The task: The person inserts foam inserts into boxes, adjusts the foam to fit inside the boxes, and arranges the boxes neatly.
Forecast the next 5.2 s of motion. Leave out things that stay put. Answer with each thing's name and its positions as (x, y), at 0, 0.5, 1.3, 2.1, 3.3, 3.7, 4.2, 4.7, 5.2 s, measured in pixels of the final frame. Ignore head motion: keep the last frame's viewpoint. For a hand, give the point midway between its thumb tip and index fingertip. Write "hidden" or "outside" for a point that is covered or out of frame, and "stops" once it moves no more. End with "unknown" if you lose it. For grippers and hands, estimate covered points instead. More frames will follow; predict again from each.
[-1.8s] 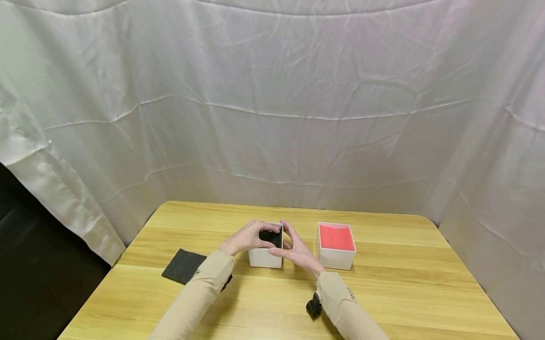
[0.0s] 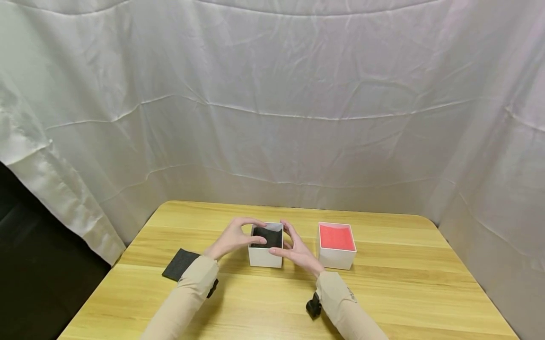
black square foam sheet: (181, 265) (181, 265) (181, 265) (187, 270) (217, 265) (217, 265) (219, 263) (227, 239) (240, 229)
left hand: (267, 233) (243, 238) (210, 251) (205, 258) (216, 256) (214, 258) (215, 251) (217, 231) (232, 219)

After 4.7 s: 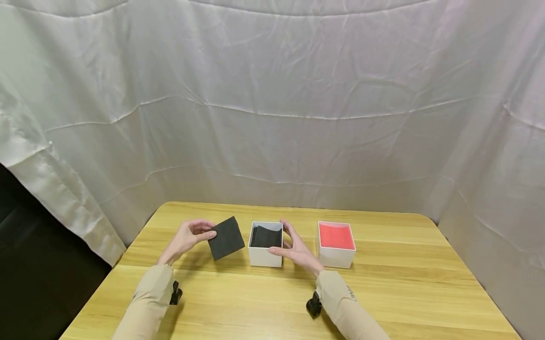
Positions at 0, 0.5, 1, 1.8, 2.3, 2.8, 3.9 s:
black square foam sheet: (226, 238) (239, 228) (257, 223) (266, 231) (266, 233) stops
left hand: (217, 231) (232, 219) (250, 213) (262, 220) (262, 223) (262, 224) (276, 237)

